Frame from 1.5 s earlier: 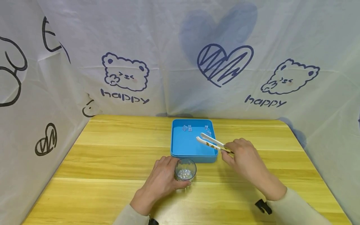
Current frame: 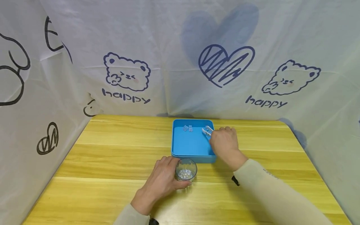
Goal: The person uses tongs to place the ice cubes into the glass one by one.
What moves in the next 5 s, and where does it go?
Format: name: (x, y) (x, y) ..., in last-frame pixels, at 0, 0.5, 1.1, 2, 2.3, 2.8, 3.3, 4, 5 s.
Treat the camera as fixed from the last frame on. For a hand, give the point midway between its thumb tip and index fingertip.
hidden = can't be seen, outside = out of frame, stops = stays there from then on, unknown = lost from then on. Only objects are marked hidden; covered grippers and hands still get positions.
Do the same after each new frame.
white-tipped tongs: (210, 134) (210, 140) (212, 141) (212, 143) (212, 143) (212, 144) (213, 143) (212, 143) (212, 151)
clear ice cube: (208, 133) (202, 138) (203, 137) (203, 138) (203, 138) (202, 139) (201, 138) (199, 137) (196, 141)
right hand: (213, 140) (213, 145) (217, 147) (216, 150) (216, 149) (216, 149) (216, 150) (217, 150) (218, 156)

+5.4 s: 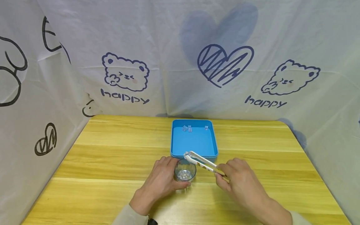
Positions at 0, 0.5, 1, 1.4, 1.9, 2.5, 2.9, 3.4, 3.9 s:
white-tipped tongs: (206, 164) (203, 174) (203, 174) (203, 175) (204, 175) (204, 175) (203, 175) (203, 174) (209, 160)
clear ice cube: (187, 154) (183, 166) (183, 166) (183, 167) (183, 167) (184, 168) (185, 173) hidden hidden
right hand: (214, 169) (210, 176) (210, 178) (210, 178) (211, 178) (211, 178) (210, 178) (210, 177) (215, 165)

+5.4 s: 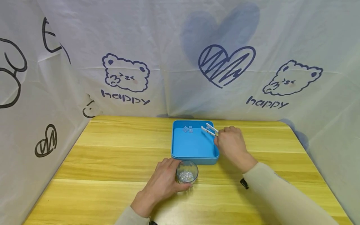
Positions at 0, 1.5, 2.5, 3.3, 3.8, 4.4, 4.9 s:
white-tipped tongs: (214, 133) (210, 132) (210, 132) (209, 139) stops
clear ice cube: (207, 128) (207, 128) (206, 130) (198, 134) stops
right hand: (218, 138) (212, 138) (212, 140) (212, 144) stops

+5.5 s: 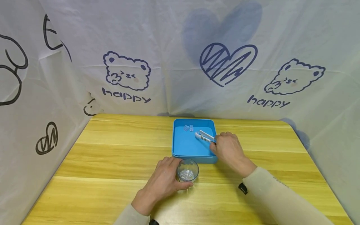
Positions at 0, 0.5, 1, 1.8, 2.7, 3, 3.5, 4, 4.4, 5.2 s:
white-tipped tongs: (210, 139) (206, 139) (206, 140) (208, 141) (212, 144) (212, 147) (208, 162) (203, 172) (203, 172) (207, 162)
clear ice cube: (199, 134) (197, 135) (195, 135) (195, 135) (197, 138) (197, 139) (189, 154) (183, 166) (184, 167) hidden
right hand: (213, 144) (210, 143) (210, 144) (212, 146) (216, 149) (216, 150) (216, 167) (210, 175) (209, 175) (214, 167)

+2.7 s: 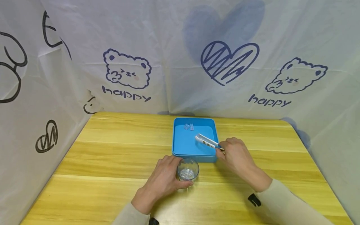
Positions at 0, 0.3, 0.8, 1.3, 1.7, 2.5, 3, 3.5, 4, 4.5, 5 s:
white-tipped tongs: (212, 144) (213, 146) (209, 161) (203, 171) (203, 172) (207, 162) (212, 143) (210, 129) (206, 129) (203, 131) (202, 131)
clear ice cube: (197, 137) (197, 139) (190, 154) (184, 165) (184, 166) hidden hidden hidden hidden hidden hidden
right hand: (216, 148) (216, 150) (217, 166) (210, 174) (210, 174) (215, 166) (217, 146) (213, 133) (209, 135) (205, 137) (205, 137)

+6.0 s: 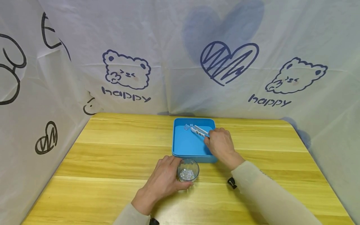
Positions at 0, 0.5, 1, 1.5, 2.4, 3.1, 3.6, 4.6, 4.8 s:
white-tipped tongs: (204, 133) (204, 133) (204, 133) (204, 134) (204, 134) (209, 139) stops
clear ice cube: (193, 128) (193, 128) (193, 128) (194, 129) (193, 129) (196, 134) stops
right hand: (207, 139) (207, 139) (208, 139) (208, 140) (208, 140) (212, 144) stops

